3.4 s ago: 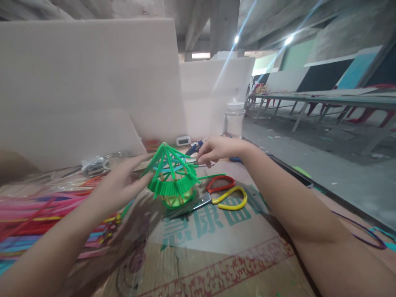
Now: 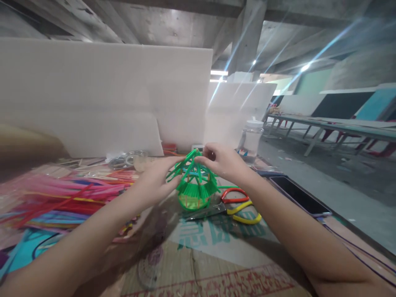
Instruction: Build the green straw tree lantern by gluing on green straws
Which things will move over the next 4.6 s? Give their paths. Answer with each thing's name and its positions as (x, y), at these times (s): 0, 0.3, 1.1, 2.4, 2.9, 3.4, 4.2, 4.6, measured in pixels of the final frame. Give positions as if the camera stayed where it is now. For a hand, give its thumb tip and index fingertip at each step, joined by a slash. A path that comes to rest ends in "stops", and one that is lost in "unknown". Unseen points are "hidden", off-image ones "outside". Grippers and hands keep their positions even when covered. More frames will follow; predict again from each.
green straw tree lantern: (196, 181) (196, 180) (196, 204) (196, 180) (196, 181) (193, 180) stops
left hand: (182, 175)/(190, 159) (184, 175)/(190, 160) (198, 186)/(205, 189) (186, 161)/(188, 154) (187, 161)/(187, 157) (182, 157)/(182, 158) (172, 147)/(167, 157) (173, 151)/(167, 162)
right hand: (196, 158)/(206, 161) (200, 154)/(204, 161) (179, 175)/(181, 175) (223, 148)/(231, 154) (214, 167)/(208, 169) (210, 172)/(205, 173) (216, 154)/(224, 164) (212, 160)/(210, 161)

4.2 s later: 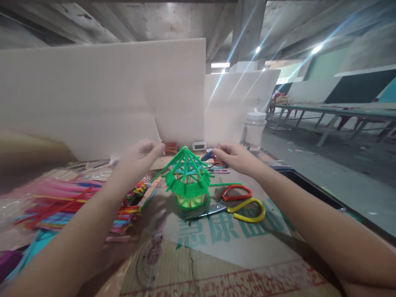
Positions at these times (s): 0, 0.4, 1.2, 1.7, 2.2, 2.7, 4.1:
left hand: (164, 147)/(161, 157) (166, 150)/(162, 162) (182, 163)/(181, 154) (182, 164)/(181, 154) (183, 164)/(182, 154) (185, 167)/(186, 156) (189, 169)/(191, 158)
right hand: (212, 151)/(221, 161) (209, 157)/(207, 159) (203, 157)/(205, 163) (207, 167)/(201, 168) (206, 157)/(205, 162) (204, 168)/(195, 165) (203, 163)/(203, 166)

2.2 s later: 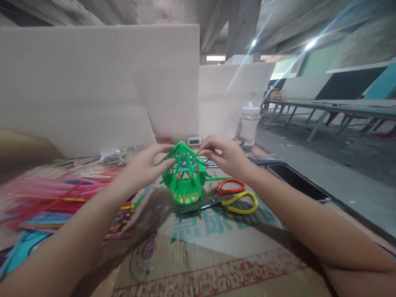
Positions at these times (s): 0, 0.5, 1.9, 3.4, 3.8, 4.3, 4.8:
left hand: (177, 159)/(176, 149) (178, 161)/(180, 151) (182, 163)/(185, 152) (177, 158)/(176, 149) (177, 158)/(176, 149) (178, 160)/(179, 149) (178, 161)/(179, 148)
right hand: (200, 151)/(199, 156) (199, 163)/(189, 159) (196, 157)/(197, 160) (204, 158)/(207, 164) (201, 168)/(207, 171) (196, 170)/(191, 169) (202, 150)/(204, 156)

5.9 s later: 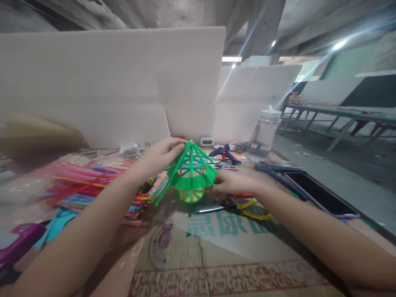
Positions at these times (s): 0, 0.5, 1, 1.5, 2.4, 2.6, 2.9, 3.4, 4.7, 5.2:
left hand: (187, 145)/(190, 145) (186, 143)/(185, 145) (192, 151)/(186, 142) (191, 151)/(189, 141) (192, 152)/(189, 142) (188, 149)/(186, 144) (187, 146)/(186, 144) (189, 146)/(189, 142) (176, 139)/(176, 144) (148, 164)/(153, 165)
right hand: (208, 193)/(214, 197) (206, 171)/(203, 172) (204, 178)/(205, 180) (205, 179)/(207, 183) (208, 186)/(208, 191) (205, 189)/(207, 194) (205, 190)/(205, 194) (203, 187)/(205, 191) (207, 181)/(210, 185) (215, 164)/(225, 173)

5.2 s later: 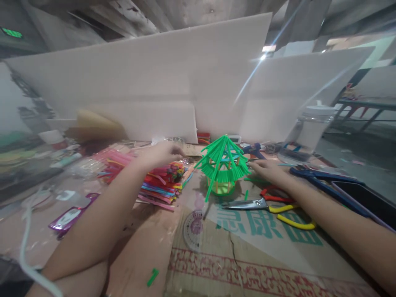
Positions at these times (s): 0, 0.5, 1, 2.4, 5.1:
left hand: (182, 157)/(184, 158) (173, 176)/(172, 170) (183, 160)/(179, 158) (224, 141)/(223, 140) (224, 148)/(229, 144)
right hand: (245, 162)/(254, 172) (244, 165)/(252, 175) (259, 166)/(261, 170) (254, 159)/(255, 154) unknown

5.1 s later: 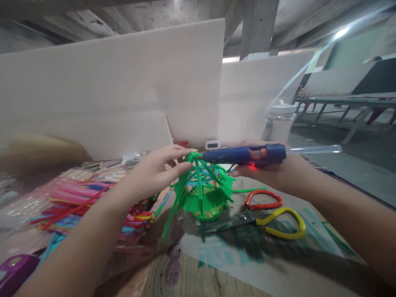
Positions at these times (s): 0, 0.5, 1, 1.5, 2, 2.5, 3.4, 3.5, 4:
blue hot glue gun: hidden hidden (246, 156) (243, 158) (244, 158) (247, 156) (243, 159) (245, 159) (247, 170)

